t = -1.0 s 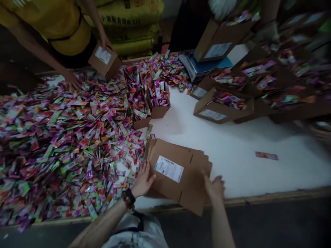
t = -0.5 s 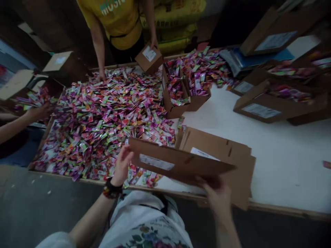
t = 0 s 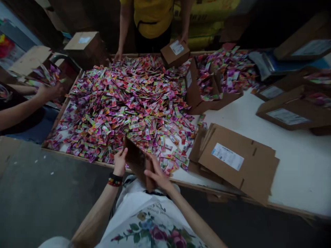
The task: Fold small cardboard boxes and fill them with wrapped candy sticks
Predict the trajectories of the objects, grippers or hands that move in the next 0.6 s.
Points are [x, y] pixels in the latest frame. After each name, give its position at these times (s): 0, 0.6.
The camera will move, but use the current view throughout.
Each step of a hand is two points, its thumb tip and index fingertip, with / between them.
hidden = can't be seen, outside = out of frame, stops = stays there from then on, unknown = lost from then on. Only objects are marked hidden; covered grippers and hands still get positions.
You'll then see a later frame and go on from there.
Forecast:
right hand: [151, 165]/[154, 152] [152, 181]/[148, 156]

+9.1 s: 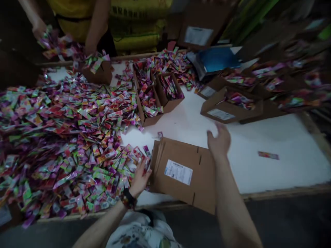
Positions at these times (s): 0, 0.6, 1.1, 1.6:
small brown cardboard box with white label: [185, 172] [148, 201] [71, 231] [88, 227]
left hand: [152, 169]/[149, 157] [99, 198]/[98, 188] [35, 235]/[49, 222] [67, 215]/[72, 208]
right hand: [207, 130]/[215, 124] [173, 207]/[184, 193] [87, 229]/[95, 203] [79, 221]/[85, 198]

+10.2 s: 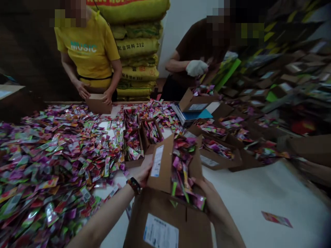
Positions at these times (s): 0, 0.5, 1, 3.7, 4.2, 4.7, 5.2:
small brown cardboard box with white label: [177, 169] [198, 155] [174, 160] hidden hidden hidden hidden
pair of candy-filled cardboard boxes: hidden hidden hidden outside outside [193, 197] [193, 169]
right hand: [190, 176]/[187, 177] [210, 160]/[211, 160] [176, 145]/[179, 141] outside outside unknown

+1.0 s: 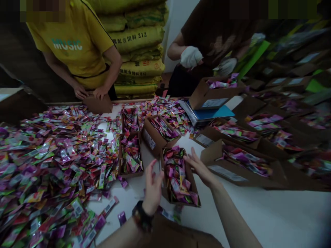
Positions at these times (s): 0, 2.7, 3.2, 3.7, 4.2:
pair of candy-filled cardboard boxes: hidden outside outside [208, 243] [206, 184]
right hand: [182, 154]/[186, 147] outside outside unknown

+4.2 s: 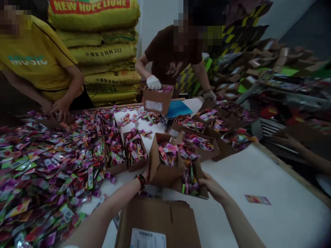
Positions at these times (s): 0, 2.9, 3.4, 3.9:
pair of candy-filled cardboard boxes: [177, 165] [145, 125] stops
flat brown cardboard box with white label: [160, 225] [160, 225] outside outside
left hand: [151, 159]/[162, 167] outside/[114, 241] outside unknown
right hand: [201, 182]/[193, 174] [190, 219]/[206, 214] unknown

